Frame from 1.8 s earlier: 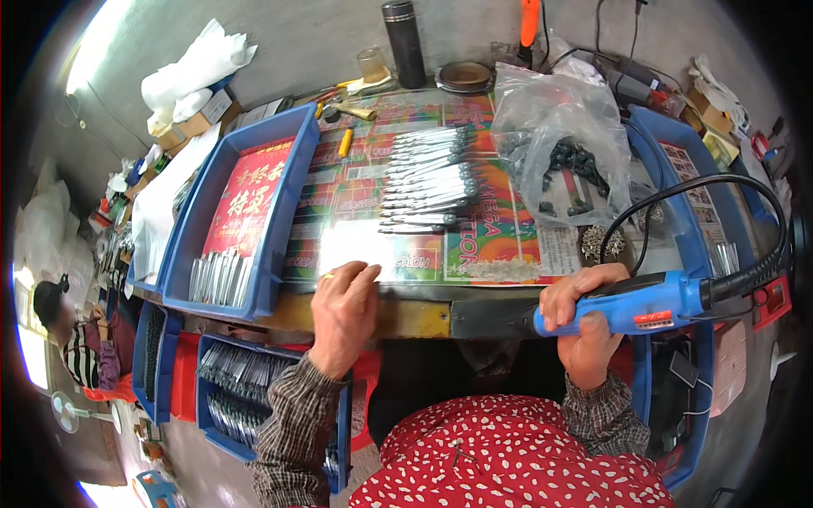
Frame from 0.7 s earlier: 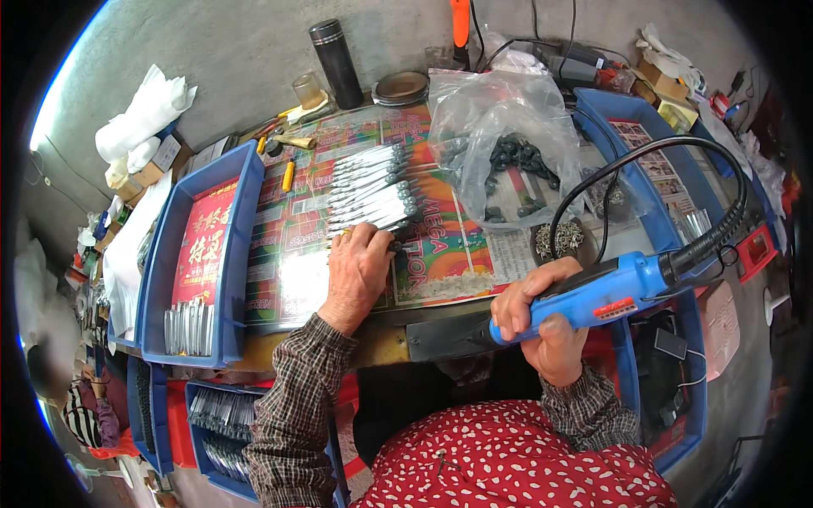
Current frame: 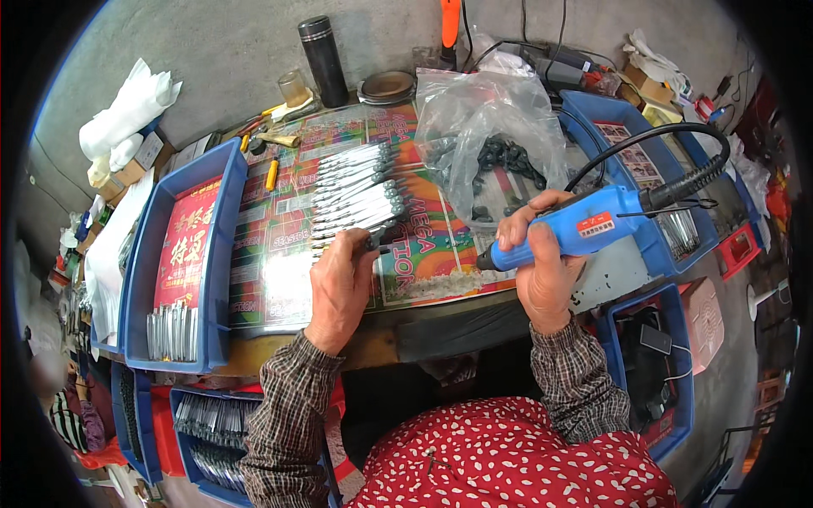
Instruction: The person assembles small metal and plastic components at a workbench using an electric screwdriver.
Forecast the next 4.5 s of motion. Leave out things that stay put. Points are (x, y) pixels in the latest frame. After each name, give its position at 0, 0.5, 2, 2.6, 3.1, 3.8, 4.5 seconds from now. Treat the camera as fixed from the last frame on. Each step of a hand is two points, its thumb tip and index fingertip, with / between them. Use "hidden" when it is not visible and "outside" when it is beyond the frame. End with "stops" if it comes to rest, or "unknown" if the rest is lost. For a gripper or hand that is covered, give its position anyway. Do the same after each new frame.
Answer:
blue electric screwdriver: (569, 229) (561, 211) (576, 249) (552, 246) (573, 225) (580, 233) (568, 274)
metal drawing compass with dark plastic head: (365, 248) (370, 269) (422, 299) (423, 291) hidden hidden (412, 306)
left hand: (369, 254)/(364, 238) (383, 274)/(381, 257) (420, 306)/(420, 301) (417, 312)/(421, 291) (433, 299)/(426, 285) (430, 309)/(422, 299) (407, 326)/(413, 305)
right hand: (527, 223)/(541, 200) (513, 205)/(529, 184) (575, 252)/(549, 213) (566, 247)/(541, 210) (566, 202)/(555, 191) (569, 210)/(560, 197) (580, 263)/(554, 230)

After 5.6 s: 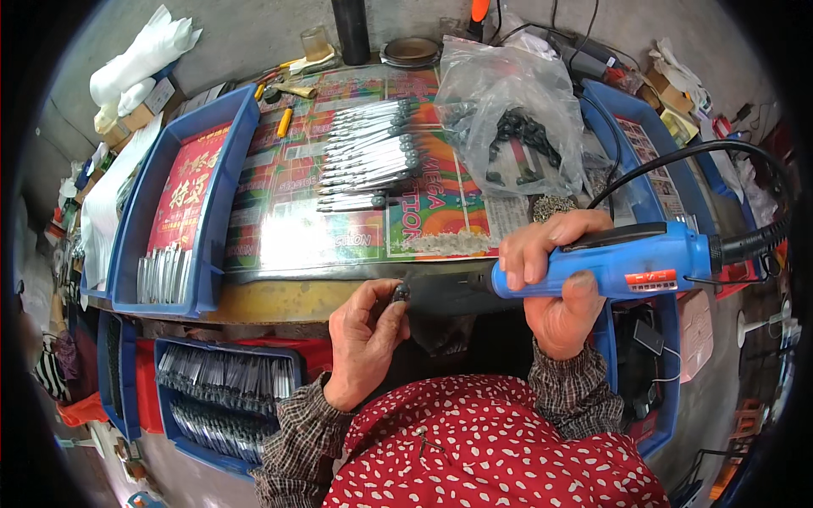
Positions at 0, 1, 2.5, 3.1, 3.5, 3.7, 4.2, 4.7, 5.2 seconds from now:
blue electric screwdriver: (603, 265) (577, 293) (544, 311) (548, 314) (544, 313) (541, 312) (536, 310) (519, 310) (514, 323)
metal drawing compass with dark plastic head: (398, 301) (416, 337) (425, 334) (426, 327) (428, 324) stops
left hand: (399, 302)/(401, 292) (419, 329)/(424, 324) (429, 331)/(433, 328) (428, 324)/(434, 326) (431, 322)/(434, 325) stops
right hand: (573, 282)/(565, 228) (543, 330)/(520, 256) (535, 377)/(498, 290) (549, 387)/(504, 290) unknown

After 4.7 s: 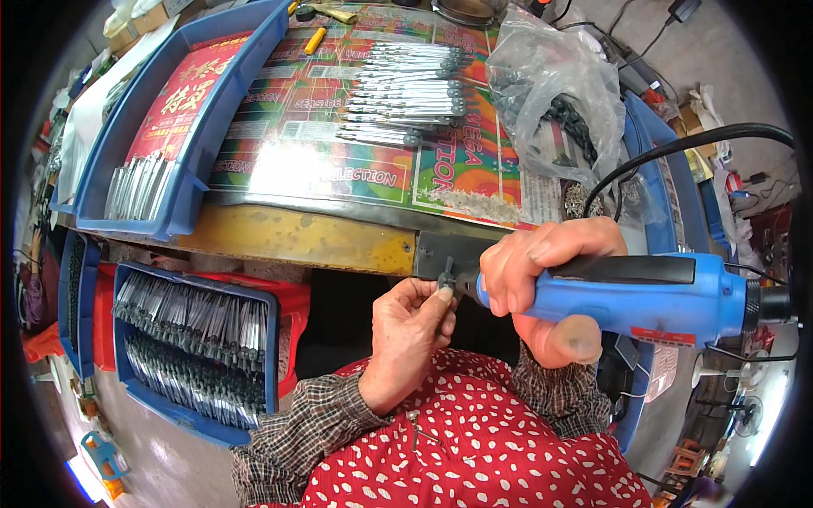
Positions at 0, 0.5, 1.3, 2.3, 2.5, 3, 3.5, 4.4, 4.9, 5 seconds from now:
blue electric screwdriver: (616, 296) (619, 310) (616, 297) (647, 273) (651, 267) (656, 263) (641, 227) (614, 170) (609, 164) (615, 169)
metal drawing compass with dark plastic head: (446, 290) (446, 289) (447, 284) (301, 174) (293, 165) (282, 177) stops
metal drawing compass with dark plastic head: (379, 137) (379, 137) (379, 137) (379, 137) (379, 137) (401, 142) (412, 168) (421, 167) (458, 190) (460, 190)
left hand: (450, 288)/(449, 296) (449, 289)/(448, 296) (449, 286)/(450, 295) (295, 184)/(298, 173) (282, 163)/(289, 149) (388, 157)/(392, 142) (400, 175)/(403, 162) (421, 178)/(425, 159) (445, 201)/(458, 185) (447, 201)/(460, 185)
right hand: (573, 383)/(541, 256) (581, 392)/(548, 266) (546, 387)/(509, 284) (606, 301)/(598, 236) (607, 291)/(603, 231) (623, 281)/(608, 224) (598, 211)/(615, 188) (564, 149)/(592, 131) (563, 143)/(589, 127) (572, 145)/(597, 131)

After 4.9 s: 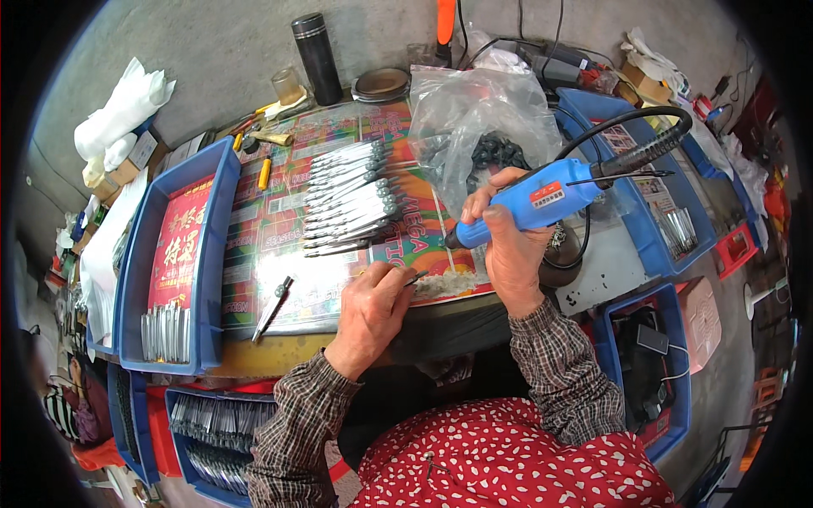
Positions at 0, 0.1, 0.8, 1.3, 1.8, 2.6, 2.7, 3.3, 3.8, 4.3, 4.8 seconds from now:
blue electric screwdriver: (528, 204) (535, 208) (565, 236) (567, 238) (574, 242) (579, 251) (581, 252) (601, 273) (597, 305) (561, 337) (543, 368)
metal drawing compass with dark plastic head: (409, 281) (412, 279) (423, 288) (432, 280) (431, 285) (432, 287) (433, 288) (429, 292) (407, 332) (407, 375) (425, 378)
left hand: (407, 289)/(411, 273) (409, 288)/(414, 272) (418, 294)/(418, 287) (422, 290)/(429, 271) (422, 295)/(429, 277) (420, 297)/(427, 281) (420, 297)/(427, 282) (421, 300)/(426, 287) (410, 335)/(410, 324) (411, 375)/(413, 365) (428, 368)/(436, 367)
right hand: (475, 209)/(498, 177) (482, 208)/(506, 178) (570, 247)/(540, 202) (565, 250)/(539, 205) (575, 250)/(547, 208) (573, 256)/(550, 220) (576, 257)/(552, 220) (590, 284)/(568, 236) (604, 327)/(560, 268) (551, 370)/(518, 301) (532, 428)/(491, 344)

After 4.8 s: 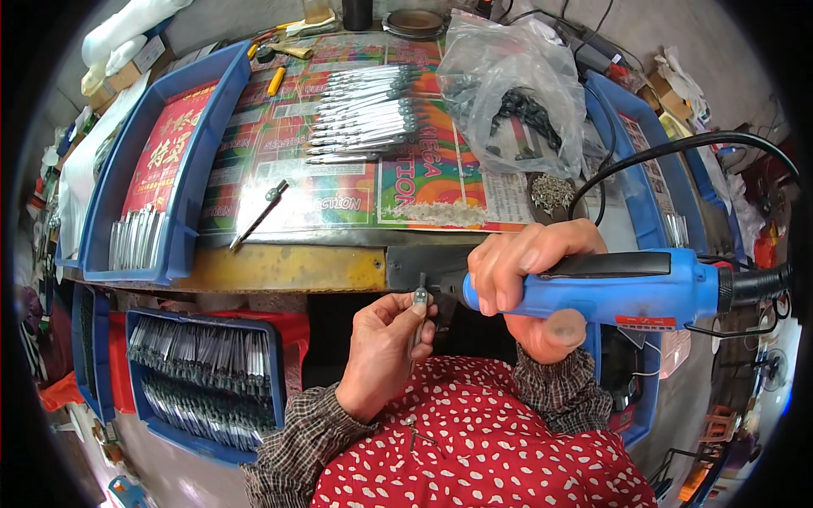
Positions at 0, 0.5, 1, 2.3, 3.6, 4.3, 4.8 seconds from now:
blue electric screwdriver: (594, 287) (584, 288) (573, 285) (565, 268) (557, 278) (569, 285) (601, 259)
metal drawing compass with dark plastic head: (418, 312) (421, 299) (422, 298) hidden (423, 294) (422, 298) (316, 256)
right hand: (580, 356)/(534, 258) (585, 361)/(532, 263) (572, 359)/(520, 260) (570, 363)/(513, 245) (552, 385)/(487, 254) (580, 374)/(506, 261) (601, 314)/(547, 229)

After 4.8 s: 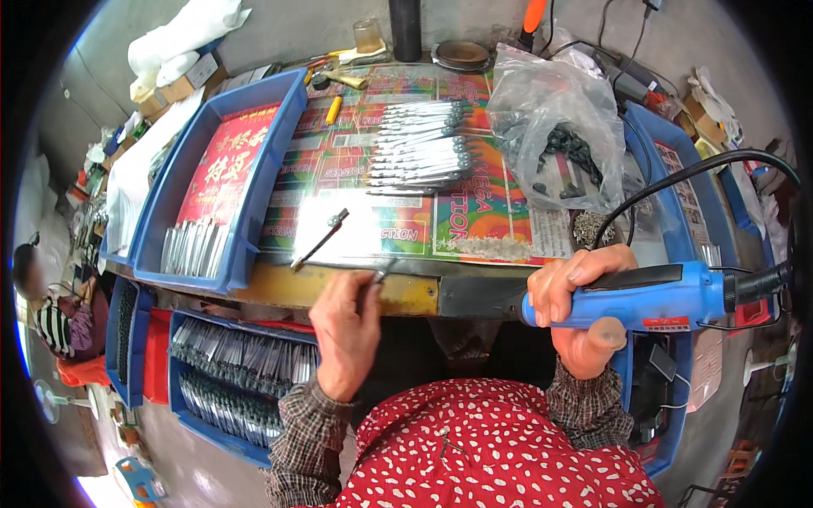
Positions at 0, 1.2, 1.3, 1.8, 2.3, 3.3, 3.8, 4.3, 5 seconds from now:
blue electric screwdriver: (625, 298) (639, 271) (639, 271) (641, 267) (631, 227) (628, 218) (639, 223) (642, 227) (645, 231)
metal drawing compass with dark plastic head: (375, 283) (326, 237) stops
metal drawing compass with dark plastic head: hidden hidden hidden (441, 143) (438, 145) (472, 235) (499, 247) stops
left hand: (376, 288)/(371, 281) (454, 177)/(453, 160) (456, 176)/(455, 158) (454, 173)/(451, 163) (439, 152)/(437, 141) (477, 240)/(482, 223) (495, 254)/(498, 244) (493, 252)/(506, 233) (491, 254)/(501, 240)
right hand: (620, 347)/(581, 270) (602, 297)/(593, 250) (602, 297)/(594, 249) (599, 289)/(597, 244) (590, 217)/(604, 196) (598, 208)/(609, 186) (625, 223)/(615, 195) (617, 232)/(614, 196) (627, 233)/(619, 200)

